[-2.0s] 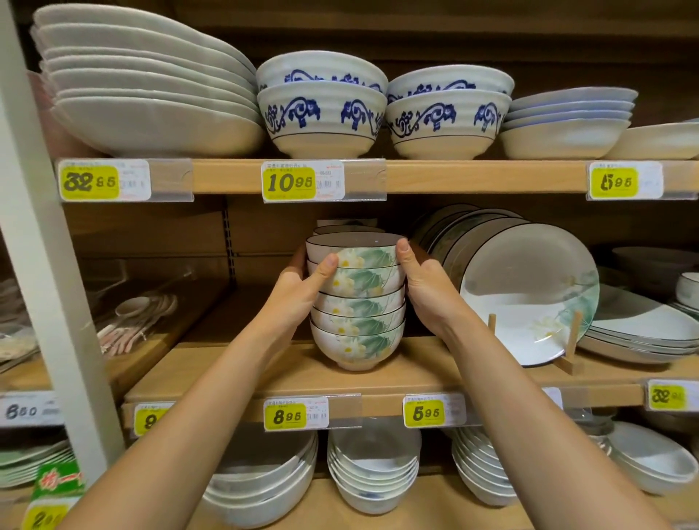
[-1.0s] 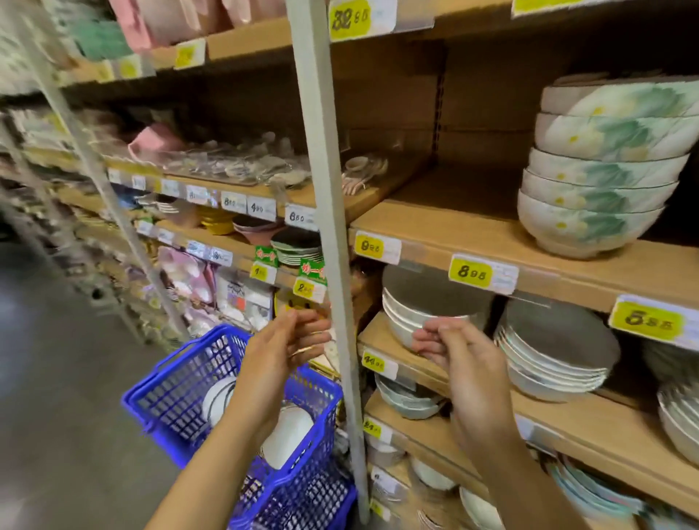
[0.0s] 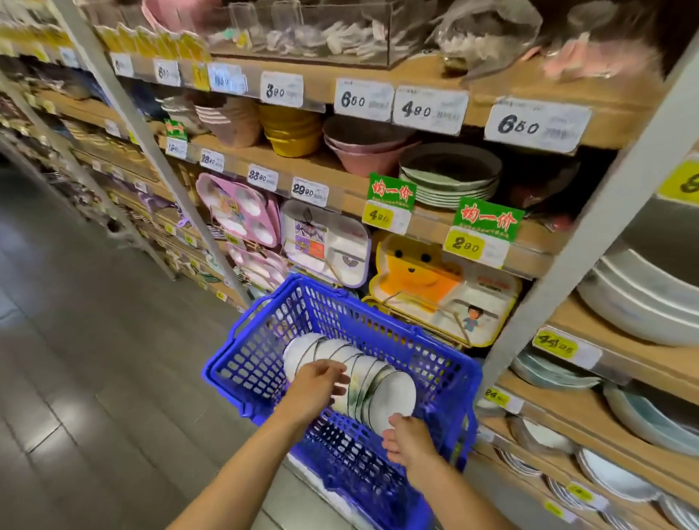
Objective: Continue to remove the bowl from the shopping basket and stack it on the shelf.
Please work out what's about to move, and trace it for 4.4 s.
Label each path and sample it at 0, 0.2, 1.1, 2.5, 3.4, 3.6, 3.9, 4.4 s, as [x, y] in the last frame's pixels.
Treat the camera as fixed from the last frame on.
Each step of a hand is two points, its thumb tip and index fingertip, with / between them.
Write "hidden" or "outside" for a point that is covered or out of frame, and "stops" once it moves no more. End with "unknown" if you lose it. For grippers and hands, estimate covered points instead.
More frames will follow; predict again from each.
white bowl with green floral pattern: [390, 402] [390, 402] [389, 406] [398, 321] [641, 429] outside outside outside
left hand: [334, 369]/[347, 374] [350, 338]/[359, 347] [400, 378]/[418, 374] [375, 299]/[400, 276] [548, 375]/[613, 353] outside outside outside
right hand: [395, 428]/[387, 430] [393, 414]/[388, 420] [381, 431]/[381, 433] [400, 356]/[403, 354] outside outside unknown

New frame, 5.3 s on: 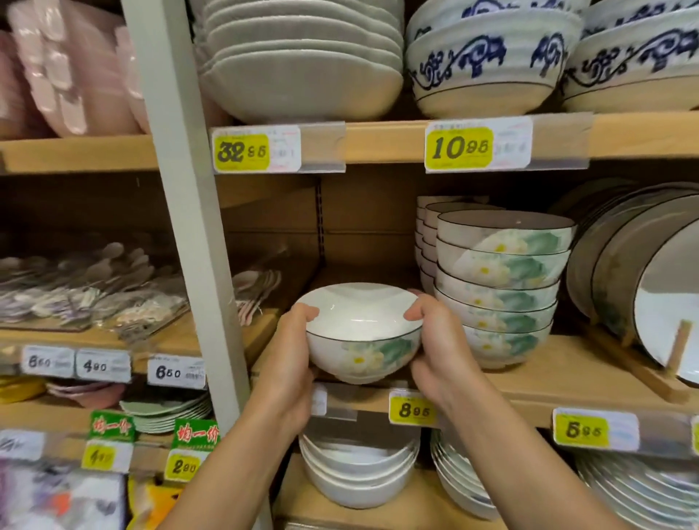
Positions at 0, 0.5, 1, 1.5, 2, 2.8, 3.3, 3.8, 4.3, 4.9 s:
white bowl with green floral pattern: [360, 331] [353, 326] [349, 319] [345, 321] [342, 328] stops
left hand: [317, 310]/[331, 304] [302, 304]/[320, 297] [310, 329]/[307, 300] [305, 325]/[295, 295] [277, 396]/[293, 373] outside outside outside outside outside
right hand: [404, 324]/[395, 295] [393, 309]/[386, 296] [368, 334]/[398, 299] [378, 344]/[399, 303] [392, 405]/[370, 387] outside outside outside outside outside

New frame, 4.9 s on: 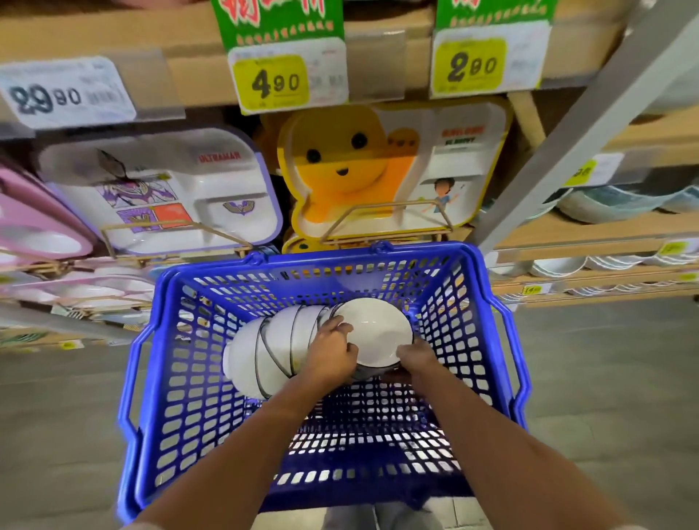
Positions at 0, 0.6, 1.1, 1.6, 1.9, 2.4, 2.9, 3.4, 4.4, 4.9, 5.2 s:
white bowl with green floral pattern: [371, 337] [387, 308] [371, 252] hidden hidden hidden hidden hidden hidden hidden hidden
left hand: [350, 341]/[349, 324] [372, 326]/[340, 295] [296, 257]/[287, 189] unknown
right hand: [395, 353]/[394, 342] [418, 332]/[421, 314] [408, 304]/[435, 289] unknown

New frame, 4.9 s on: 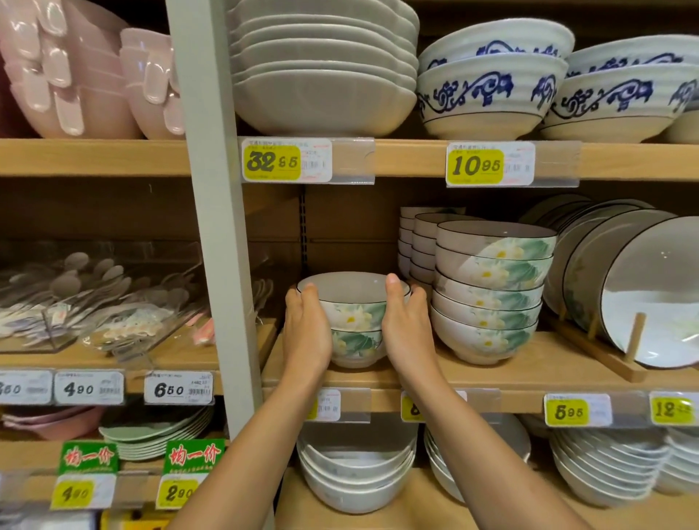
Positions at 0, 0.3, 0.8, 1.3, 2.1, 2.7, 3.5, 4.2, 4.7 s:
white bowl with green floral pattern: [356, 349] [356, 349] [360, 331] [354, 302] [349, 276] stops
white bowl with green floral pattern: [353, 302] [353, 302] [354, 292] [352, 269] [347, 252] stops
left hand: [306, 284]/[315, 284] [303, 285]/[291, 275] [348, 313]/[315, 280] [324, 274]/[330, 278] [323, 254]/[322, 260] [322, 249]/[312, 254] [314, 269]/[316, 269] outside unknown
right hand: [391, 273]/[401, 281] [392, 276]/[404, 276] [351, 324]/[385, 293] [349, 294]/[375, 280] [344, 272]/[372, 244] [343, 268]/[374, 251] [386, 270]/[379, 274] outside outside

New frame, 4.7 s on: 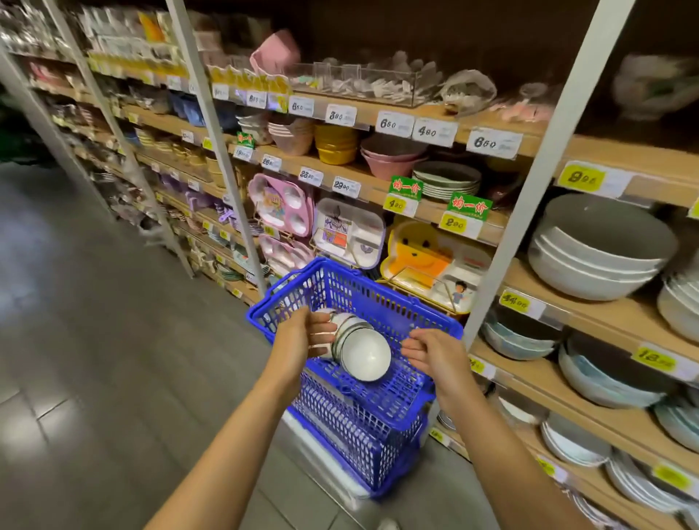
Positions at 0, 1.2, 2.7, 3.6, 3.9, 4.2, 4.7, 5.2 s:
white bowl with green floral pattern: [365, 354] [366, 354] [396, 293] [524, 254] [666, 296] outside outside [679, 146]
left hand: [303, 307]/[331, 321] [358, 323]/[358, 329] [378, 271]/[384, 257] [481, 203]/[509, 202] [608, 222]/[646, 223] [692, 207]/outside outside [659, 100]/[660, 100]
right hand: [418, 334]/[407, 335] [372, 375]/[369, 373] [405, 305]/[398, 309] [601, 232]/[586, 215] outside outside outside outside

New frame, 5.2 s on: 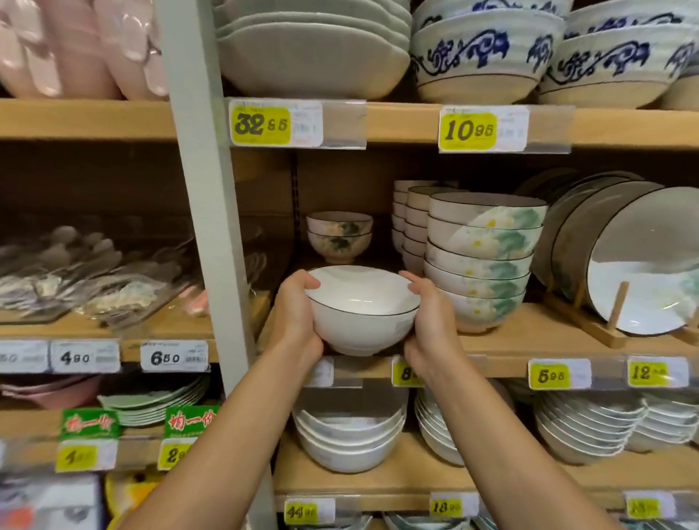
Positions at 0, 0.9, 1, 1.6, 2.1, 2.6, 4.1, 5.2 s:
white bowl with green floral pattern: [362, 309] [352, 297] [352, 297] [352, 297] [350, 290] [345, 195] [339, 209] [329, 232]
left hand: [320, 284]/[326, 276] [306, 266]/[311, 266] [309, 279]/[312, 266] [292, 290]/[280, 277] [307, 286]/[301, 270] [308, 173]/[324, 175] [311, 194]/[321, 203] [257, 392]/[293, 384]
right hand: [408, 288]/[398, 270] [378, 283]/[385, 273] [377, 285]/[382, 272] [397, 273]/[394, 270] [391, 268]/[386, 266] [380, 174]/[372, 175] [368, 197]/[375, 207] [458, 354]/[397, 365]

